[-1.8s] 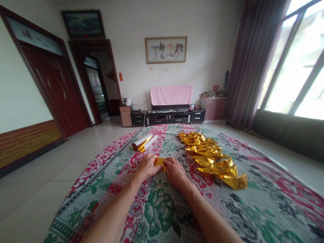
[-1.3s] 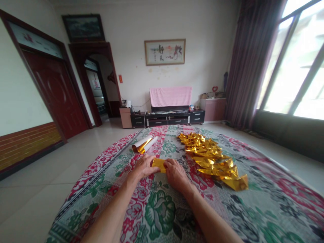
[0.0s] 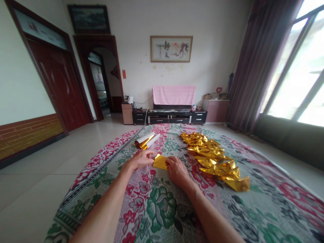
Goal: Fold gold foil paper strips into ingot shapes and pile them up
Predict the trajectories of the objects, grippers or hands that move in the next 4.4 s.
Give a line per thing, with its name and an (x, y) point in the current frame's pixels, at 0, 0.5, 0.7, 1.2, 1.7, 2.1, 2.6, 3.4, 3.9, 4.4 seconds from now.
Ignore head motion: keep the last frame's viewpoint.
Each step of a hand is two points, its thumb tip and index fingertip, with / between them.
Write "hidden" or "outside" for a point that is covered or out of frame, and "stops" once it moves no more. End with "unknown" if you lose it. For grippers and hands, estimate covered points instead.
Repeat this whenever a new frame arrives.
gold foil paper sheet: (160, 162) (164, 163) (163, 162) (164, 163) (166, 163) (166, 158) (164, 154) (168, 152) (174, 148) (167, 152)
left hand: (152, 161)/(155, 155) (160, 169)/(163, 168) (160, 168)/(163, 167) (158, 157)/(158, 152) (158, 159)/(161, 152) (157, 154)/(159, 148) (157, 151)/(157, 146) (160, 151)/(160, 145) (161, 146)/(160, 145) (163, 153)/(162, 142)
right hand: (169, 165)/(165, 164) (170, 164)/(165, 164) (170, 166)/(166, 162) (174, 164)/(170, 156) (175, 165)/(170, 155) (178, 159)/(178, 148) (177, 157)/(181, 148) (174, 152)/(180, 148) (177, 153)/(176, 148) (177, 158)/(173, 146)

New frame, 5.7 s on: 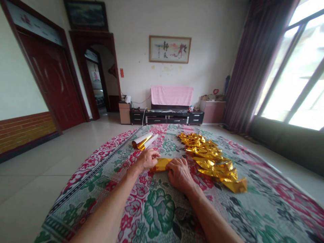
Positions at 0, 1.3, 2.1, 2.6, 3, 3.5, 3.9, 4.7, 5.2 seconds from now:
gold foil paper sheet: (161, 165) (163, 163) (162, 163) (163, 160) (168, 160) stops
left hand: (155, 160)/(161, 158) (158, 162)/(159, 165) (156, 164)/(160, 164) (154, 157)/(160, 159) (156, 154)/(162, 156) (159, 146)/(161, 148) (162, 149)/(162, 150) (162, 149)/(160, 150) (164, 149)/(163, 149)
right hand: (171, 171)/(167, 171) (171, 162)/(168, 162) (172, 162)/(169, 158) (165, 158)/(166, 152) unknown

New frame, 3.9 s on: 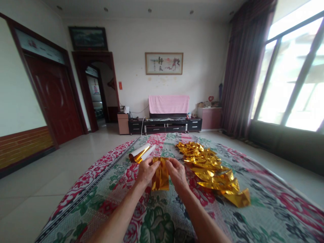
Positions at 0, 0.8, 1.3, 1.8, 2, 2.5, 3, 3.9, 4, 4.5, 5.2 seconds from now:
left hand: (159, 161)/(159, 162) (158, 161)/(157, 162) (160, 162)/(160, 162) (160, 161)/(161, 161) (160, 161)/(161, 160) (160, 162)/(163, 163) (160, 162)/(163, 165) (162, 164)/(165, 169) stops

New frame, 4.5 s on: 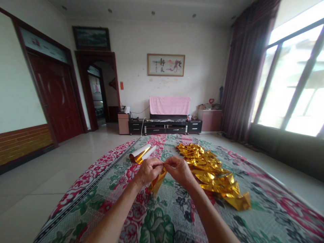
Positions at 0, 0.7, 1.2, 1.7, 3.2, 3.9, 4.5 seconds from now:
gold foil paper sheet: (158, 179) (157, 178) (158, 174) (159, 173) (167, 158) stops
left hand: (162, 167)/(165, 172) (162, 164)/(164, 169) (161, 160)/(164, 161) (160, 160)/(163, 160) (163, 164)/(162, 155) (158, 156)/(161, 156) (158, 155)/(160, 156)
right hand: (167, 165)/(165, 166) (166, 164)/(162, 164) (164, 161)/(164, 159) (165, 161)/(164, 161) (179, 152)/(179, 151) stops

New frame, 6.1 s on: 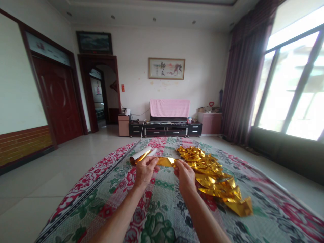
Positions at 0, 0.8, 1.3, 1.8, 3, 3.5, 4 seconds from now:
gold foil paper sheet: (167, 162) (166, 161) (165, 161) (165, 160) (161, 173) (162, 178) (159, 178)
left hand: (158, 158)/(158, 158) (156, 157)/(156, 158) (155, 157)/(155, 158) (154, 157)/(155, 158) (152, 169)/(153, 172) (152, 174)/(152, 178) (152, 174)/(152, 178)
right hand: (176, 160)/(176, 161) (177, 159)/(176, 159) (177, 159)/(176, 159) (176, 159)/(176, 159) (174, 174)/(172, 175) (174, 177)/(172, 178) (168, 178)/(166, 180)

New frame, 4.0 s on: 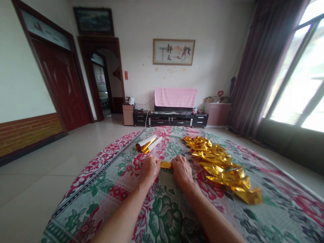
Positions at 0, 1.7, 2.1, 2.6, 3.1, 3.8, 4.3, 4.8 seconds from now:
gold foil paper sheet: (166, 165) (160, 164) (161, 165) (159, 164) stops
right hand: (174, 165)/(172, 167) (167, 162)/(166, 164) (167, 162)/(166, 164) (165, 163)/(163, 165) (164, 162)/(163, 164) (161, 163)/(164, 163) (159, 162)/(163, 162) (155, 163)/(162, 161)

